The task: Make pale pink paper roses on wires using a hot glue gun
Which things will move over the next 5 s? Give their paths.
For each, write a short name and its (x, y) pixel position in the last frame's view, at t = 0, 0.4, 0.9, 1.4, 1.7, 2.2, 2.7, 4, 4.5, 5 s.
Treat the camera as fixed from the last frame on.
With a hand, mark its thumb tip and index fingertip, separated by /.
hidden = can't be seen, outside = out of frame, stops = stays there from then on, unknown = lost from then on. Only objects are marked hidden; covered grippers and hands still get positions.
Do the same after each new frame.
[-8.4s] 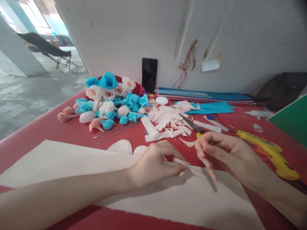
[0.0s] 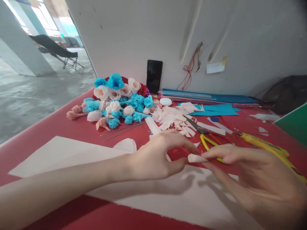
pale pink paper rosebud on wire: (196, 158) (191, 156) (186, 155) (184, 153) (185, 156) (184, 154) (183, 155) (184, 157) stops
left hand: (184, 157)/(197, 156) (196, 164)/(196, 160) (189, 160)/(189, 161) (184, 156)/(185, 161) (186, 159)/(186, 160) (185, 158)/(189, 158) (185, 159)/(187, 160) stops

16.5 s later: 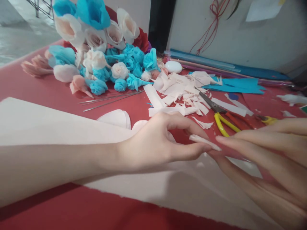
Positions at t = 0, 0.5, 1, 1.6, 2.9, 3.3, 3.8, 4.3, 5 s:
pale pink paper rosebud on wire: (205, 142) (203, 138) (207, 138) (211, 140) (213, 138) (212, 137) (211, 136) (213, 135) (215, 135)
left hand: (210, 147)/(209, 147) (209, 146)/(207, 150) (215, 148)/(213, 151) (213, 148)/(220, 159) (212, 144)/(210, 150) (211, 144)/(210, 150) (207, 139)/(203, 148) (205, 131)/(200, 142) (208, 140)/(209, 144)
right hand: (227, 160)/(222, 137) (224, 168)/(212, 151) unknown

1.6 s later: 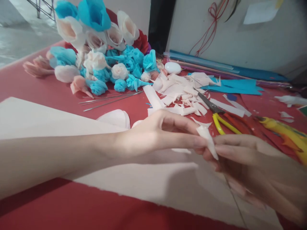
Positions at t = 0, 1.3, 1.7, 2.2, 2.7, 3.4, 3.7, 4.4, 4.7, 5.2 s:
pale pink paper rosebud on wire: (208, 139) (210, 137) (209, 136) (208, 135) (210, 135) (212, 135) (209, 135) (215, 130) (214, 129) (205, 137)
left hand: (209, 147)/(216, 157) (209, 143)/(207, 149) (208, 143)/(207, 149) (205, 139)/(201, 147) (202, 131)/(197, 141) (205, 140)/(206, 143) (205, 136)/(204, 145) (196, 123)/(185, 143) (210, 140)/(206, 144) (212, 143)/(195, 143)
right hand: (205, 148)/(204, 156) (207, 150)/(197, 160) (208, 150)/(208, 161) (205, 146)/(202, 155) (207, 144)/(204, 155) (208, 148)/(203, 156) (201, 145)/(201, 157) (209, 138)/(209, 155) (212, 138)/(209, 146) (202, 147)/(203, 159)

